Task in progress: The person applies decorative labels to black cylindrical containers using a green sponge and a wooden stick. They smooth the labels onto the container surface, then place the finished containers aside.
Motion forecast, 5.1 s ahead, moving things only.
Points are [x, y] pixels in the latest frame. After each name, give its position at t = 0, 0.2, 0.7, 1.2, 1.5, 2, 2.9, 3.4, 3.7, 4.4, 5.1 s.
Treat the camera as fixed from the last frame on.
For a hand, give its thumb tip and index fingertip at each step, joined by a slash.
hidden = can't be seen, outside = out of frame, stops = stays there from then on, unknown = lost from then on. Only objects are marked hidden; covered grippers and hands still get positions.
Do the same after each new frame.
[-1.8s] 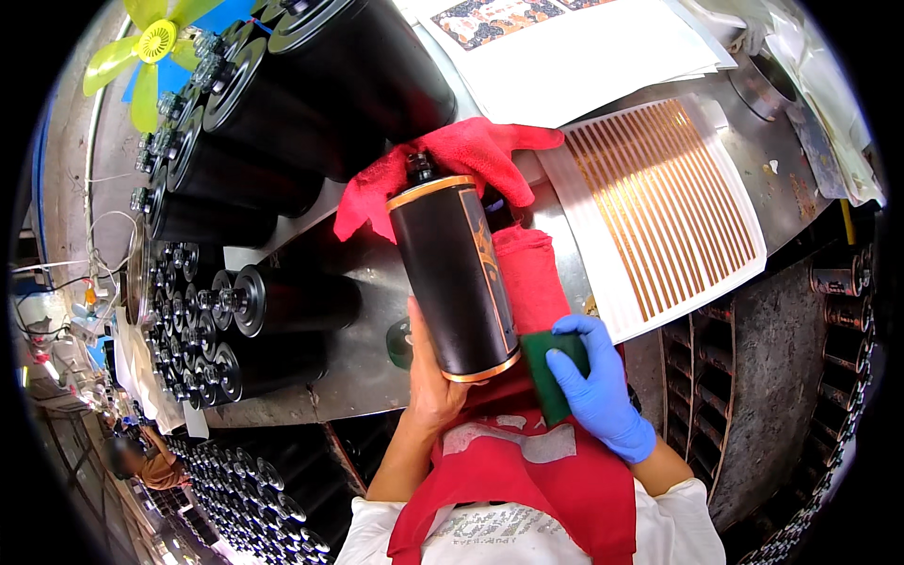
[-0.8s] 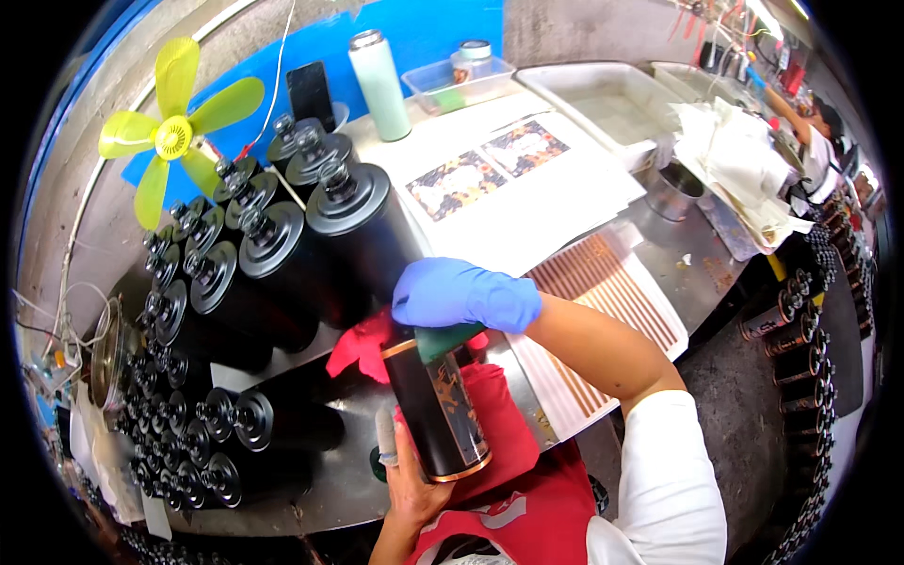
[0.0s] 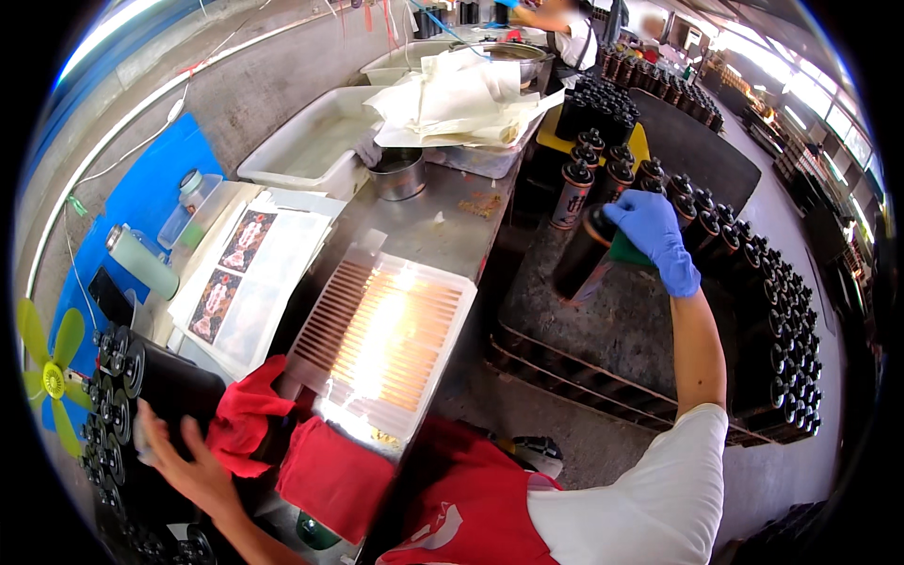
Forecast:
black bottle with label and two gold bands: [585, 254] [620, 227] [605, 220] hidden hidden hidden hidden hidden hidden hidden hidden
black cylindrical bottle: [172, 388] [172, 388] [165, 388] [269, 500] [279, 474] [277, 467] [275, 462] stops
green squeegee pad: [629, 250] [634, 227] [620, 212] [443, 187] [428, 201] [429, 225] [281, 293] [288, 286] [306, 281] [350, 309] [351, 294]
ornate decal label: [247, 240] [247, 240] [247, 240] [247, 240] [247, 240] [247, 240] [250, 238] [250, 236] [254, 247] [283, 273] [299, 277]
small steel cup: [400, 172] [400, 172] [400, 172] [400, 172] [403, 171] [387, 196] [395, 196] stops
left hand: [184, 423]/[145, 405] [126, 359]/[101, 344] [116, 372]/[110, 376] [207, 472]/[198, 474] [224, 432]/[222, 439] [226, 415]/[226, 425] [266, 364]/[244, 349] [253, 371]/[249, 356] [254, 373]/[249, 359] [258, 375]/[242, 363] [293, 463]/[238, 451]
right hand: [610, 210]/[618, 214] [631, 195]/[639, 200] [615, 185]/[625, 187] [415, 166]/[416, 157] [406, 185]/[412, 182] [395, 214]/[406, 210] [244, 292]/[238, 285] [246, 295]/[239, 279] [260, 285]/[258, 263] [320, 306]/[288, 283] [302, 278]/[294, 266]

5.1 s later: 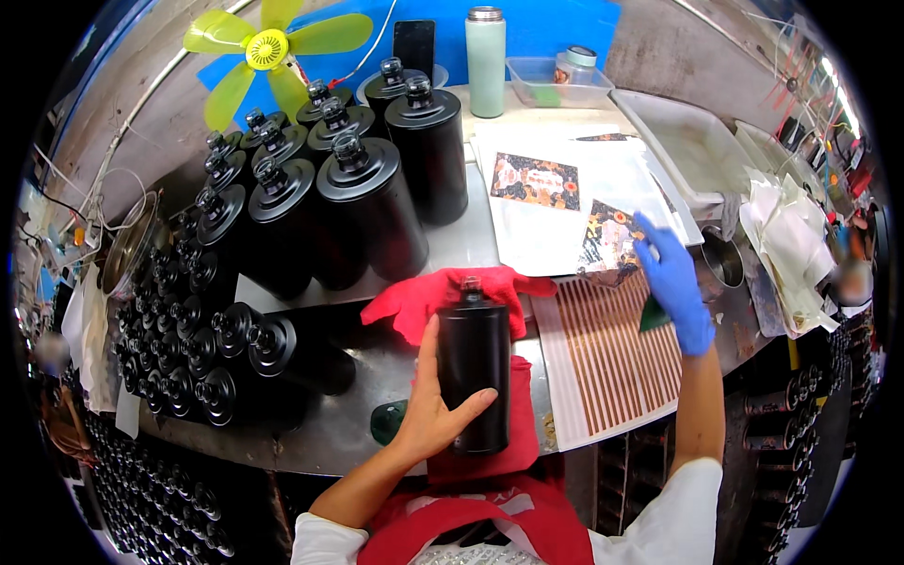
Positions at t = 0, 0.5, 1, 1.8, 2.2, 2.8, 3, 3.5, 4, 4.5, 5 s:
green squeegee pad: [653, 314] [651, 325] [656, 336] [624, 471] [552, 413] [538, 380] [532, 379] [543, 392] [547, 401] [558, 448] [539, 389]
ornate decal label: [613, 240] [614, 257] [646, 273] [562, 406] [476, 396] [470, 385] stops
left hand: [490, 395]/[433, 320] [482, 394]/[437, 330] [469, 390]/[450, 336] [428, 409]/[418, 356] [430, 365]/[439, 357] [426, 341]/[425, 343] [427, 340]/[424, 339] [467, 381]/[440, 324] [467, 391]/[427, 338] [460, 392]/[438, 339] [479, 333]/[441, 276]
right hand: [634, 256]/[633, 237] [657, 260]/[646, 276] [666, 278]/[669, 279] [582, 422]/[581, 396] [501, 360]/[502, 345] [490, 328]/[495, 325] [489, 322]/[494, 320] [499, 335]/[502, 337] [501, 344]/[503, 343] [507, 414]/[515, 409] [498, 325]/[496, 328]

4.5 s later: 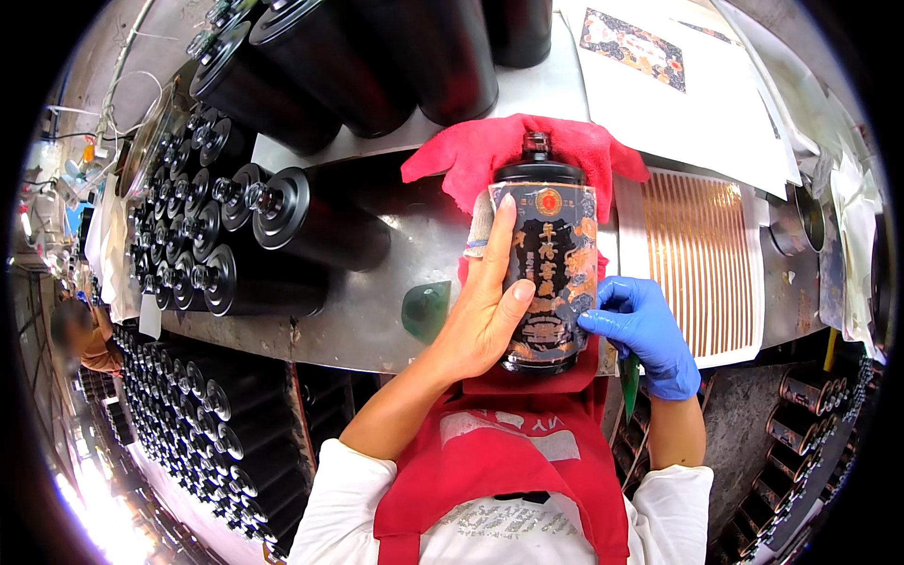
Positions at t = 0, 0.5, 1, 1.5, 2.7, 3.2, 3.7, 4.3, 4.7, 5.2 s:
green squeegee pad: [630, 381] [625, 298] [624, 299] [621, 298] [627, 293] [625, 355] [622, 343] [615, 350] stops
left hand: [531, 284]/[508, 206] [570, 206]/[525, 121] [540, 198]/[488, 123] [526, 182]/[471, 126] [496, 186]/[497, 185] [509, 222]/[494, 186] [505, 191]/[495, 180] [521, 245]/[498, 192] [519, 246]/[497, 194] [515, 243]/[491, 203]
right hand: [579, 322]/[588, 318] [589, 202]/[583, 207] [588, 200]/[581, 207] [591, 196]/[592, 199] [601, 196]/[590, 204] [594, 266]/[602, 234] [590, 251]/[597, 225] [576, 281]/[597, 232] stops

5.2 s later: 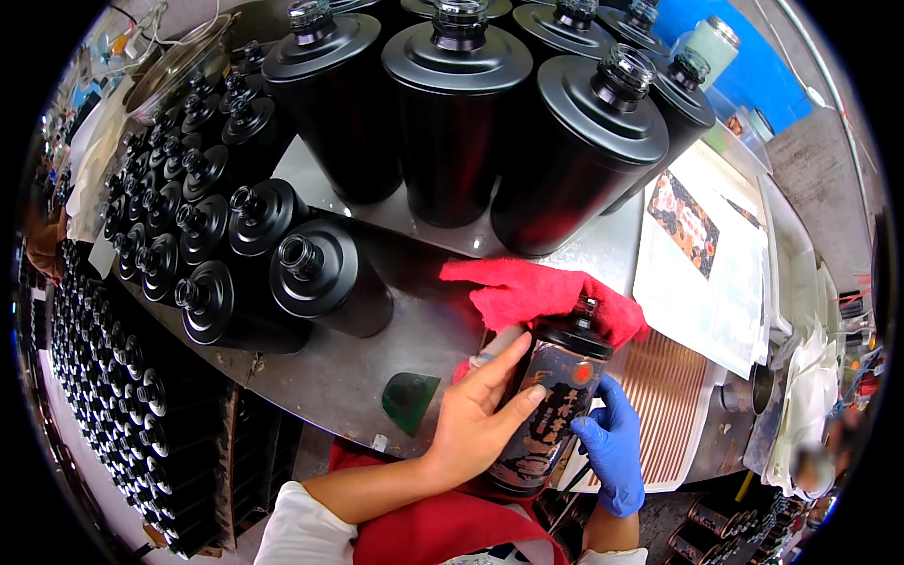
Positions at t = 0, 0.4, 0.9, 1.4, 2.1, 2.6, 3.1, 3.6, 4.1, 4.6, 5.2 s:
green squeegee pad: [578, 476] [577, 477] [588, 470] [597, 437] [582, 475] [623, 445] [513, 484] [598, 405] [581, 428] [574, 447] [546, 481]
dark green rounded squeegee pad: [408, 401] [408, 401] [408, 401] [408, 401] [408, 401] [401, 409] [394, 416] [501, 354] [485, 406] [477, 427] [422, 386]
left hand: [535, 387]/[523, 339] [541, 361]/[531, 346] [532, 335]/[524, 317] [521, 328]/[531, 329] [510, 366]/[516, 324] [464, 409]/[447, 347] [409, 414]/[395, 391] [514, 334]/[503, 319] [496, 385]/[481, 364] [480, 409]/[472, 393] [420, 373]/[414, 358]
right hand: [565, 421]/[589, 374] [564, 424]/[585, 375] [586, 396]/[595, 363] [617, 343]/[580, 362] [602, 390]/[567, 391] [611, 448]/[626, 417] [522, 494]/[516, 493] [611, 385]/[621, 365] [590, 414]/[605, 394] [579, 435]/[600, 414] [550, 489]/[563, 491]

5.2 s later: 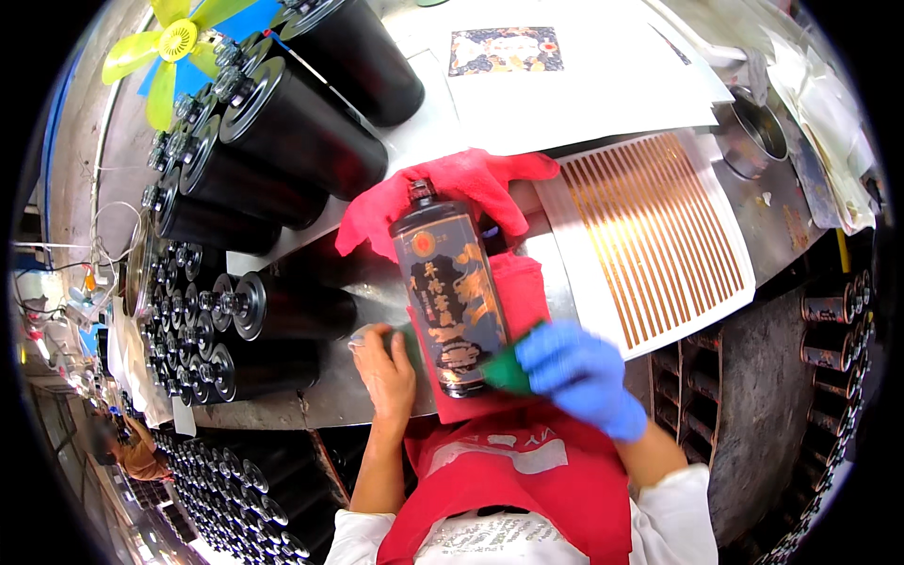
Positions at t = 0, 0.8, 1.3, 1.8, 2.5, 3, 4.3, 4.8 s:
green squeegee pad: [511, 367] [499, 245] [489, 236] [516, 178] [460, 385] [493, 419] [693, 503] [692, 289]
ornate decal label: [449, 301] [446, 303] [438, 310] [450, 305] [464, 290] [473, 299] [464, 297] [464, 297]
thin gold strip: hidden hidden hidden hidden hidden hidden [612, 462] [535, 273]
left hand: [397, 336]/[386, 328] [477, 372]/[461, 325] [454, 373]/[445, 339] [474, 371]/[451, 318] [482, 377]/[431, 331] [491, 380]/[421, 326] [573, 421]/[588, 409] [409, 329]/[412, 332]
right hand: [529, 374]/[535, 370] [501, 262]/[509, 234] [487, 224]/[497, 196] [496, 195]/[506, 179] [486, 384]/[462, 387] [512, 438]/[487, 433] [629, 473]/[624, 444] [680, 213]/[665, 208]

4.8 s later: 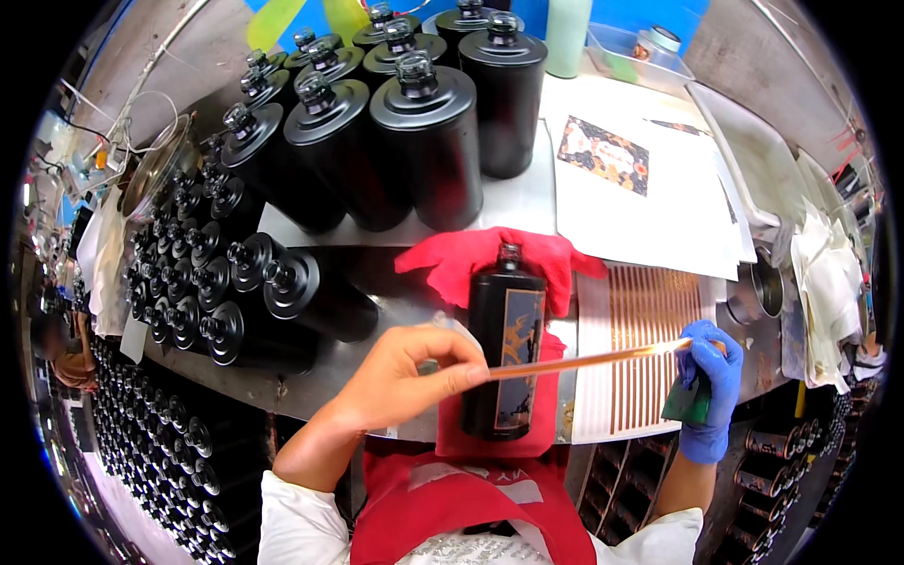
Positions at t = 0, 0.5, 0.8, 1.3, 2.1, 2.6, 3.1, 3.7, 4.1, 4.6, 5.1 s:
green squeegee pad: [686, 401] [664, 358] [660, 356] [666, 363] [660, 366] [639, 351] [617, 352] [563, 351] [557, 350] [570, 347] [551, 351]
ornate decal label: [518, 357] [518, 357] [518, 357] [519, 352] [519, 356] [503, 349] [477, 340] hidden hidden hidden hidden
thin gold strip: [593, 360] [576, 288] [572, 288] [578, 291] [575, 292] [554, 292] [539, 291] [509, 284] stops
left hand: [483, 373]/[479, 375] [483, 289]/[481, 288] [482, 290]/[478, 288] [488, 275]/[467, 276] [493, 276]/[466, 277] [513, 436]/[524, 377] [512, 432]/[527, 394] [520, 461]/[508, 375] [523, 452]/[523, 383] [490, 303]/[457, 239] [515, 324]/[500, 273]
right hand: [697, 347]/[688, 340] [680, 297]/[672, 301] [673, 298]/[667, 301] [685, 309]/[677, 307] [678, 308]/[672, 305] [638, 295]/[636, 297] [605, 293]/[603, 298] [539, 291]/[542, 291] [533, 289]/[542, 292] [548, 315]/[550, 290] [518, 300]/[535, 279]

